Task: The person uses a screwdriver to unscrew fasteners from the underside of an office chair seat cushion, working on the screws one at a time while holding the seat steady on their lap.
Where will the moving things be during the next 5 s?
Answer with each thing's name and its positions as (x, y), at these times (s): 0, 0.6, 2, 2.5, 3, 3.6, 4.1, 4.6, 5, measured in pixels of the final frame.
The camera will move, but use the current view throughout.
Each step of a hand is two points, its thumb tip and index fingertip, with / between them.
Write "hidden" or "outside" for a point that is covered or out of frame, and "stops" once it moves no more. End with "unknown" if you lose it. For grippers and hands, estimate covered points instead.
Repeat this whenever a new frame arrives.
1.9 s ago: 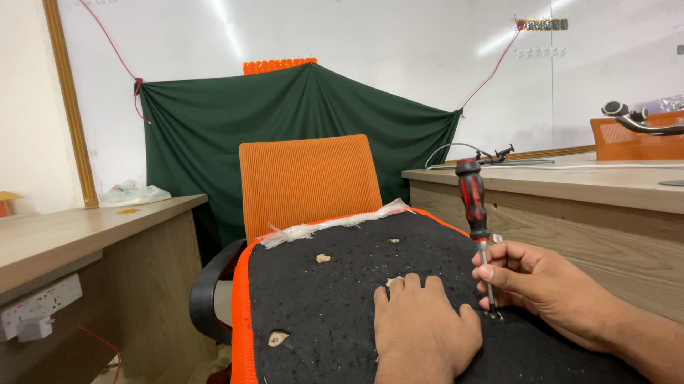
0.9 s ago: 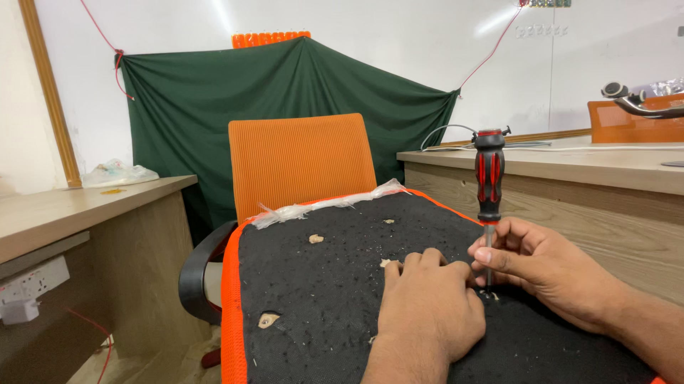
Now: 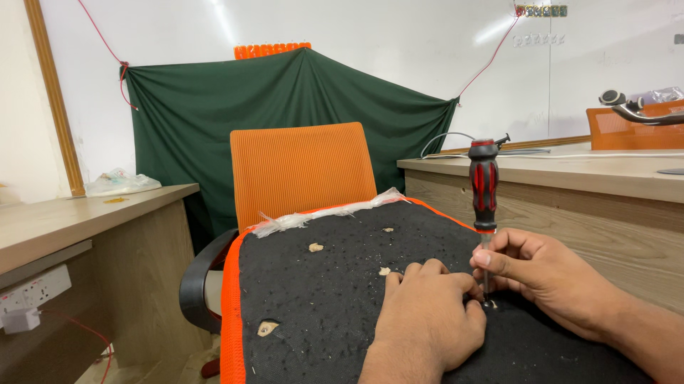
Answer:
red and black screwdriver: (484, 205) (493, 203) (484, 203) (487, 203) (475, 205) (469, 208) (474, 205) (486, 203) (486, 201)

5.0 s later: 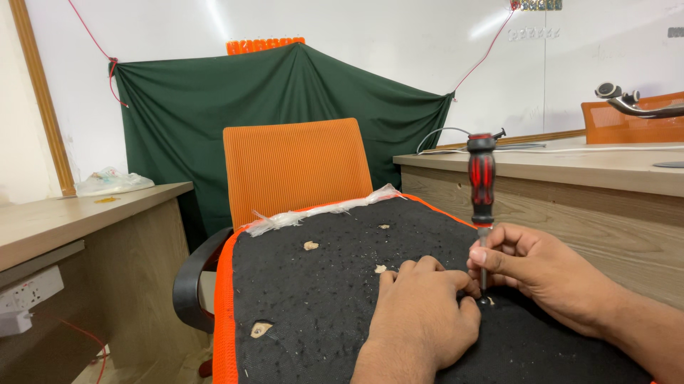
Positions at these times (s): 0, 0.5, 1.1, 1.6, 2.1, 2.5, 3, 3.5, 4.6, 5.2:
right hand: (475, 246)/(472, 259) (478, 240)/(472, 259) (481, 243)/(475, 261) (477, 241)/(464, 248) (488, 242)/(469, 253) (487, 247)/(470, 251) (481, 243)/(469, 252) (478, 248)/(470, 257) stops

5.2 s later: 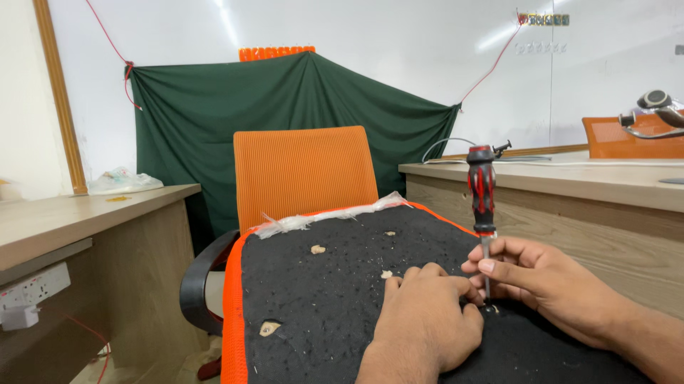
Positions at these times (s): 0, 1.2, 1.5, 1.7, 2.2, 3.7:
red and black screwdriver: (483, 208) (485, 207) (484, 208) (486, 208) (477, 209) (516, 203)
left hand: (473, 311)/(473, 306) (473, 310)/(475, 304) (470, 311)/(475, 309) (471, 313)/(476, 309) (470, 314)/(475, 311) (445, 341)/(428, 314)
right hand: (484, 257)/(475, 264) (486, 257)/(474, 260) (490, 257)/(478, 262) (494, 256)/(478, 255) (487, 258)/(475, 255) (509, 249)/(498, 247)

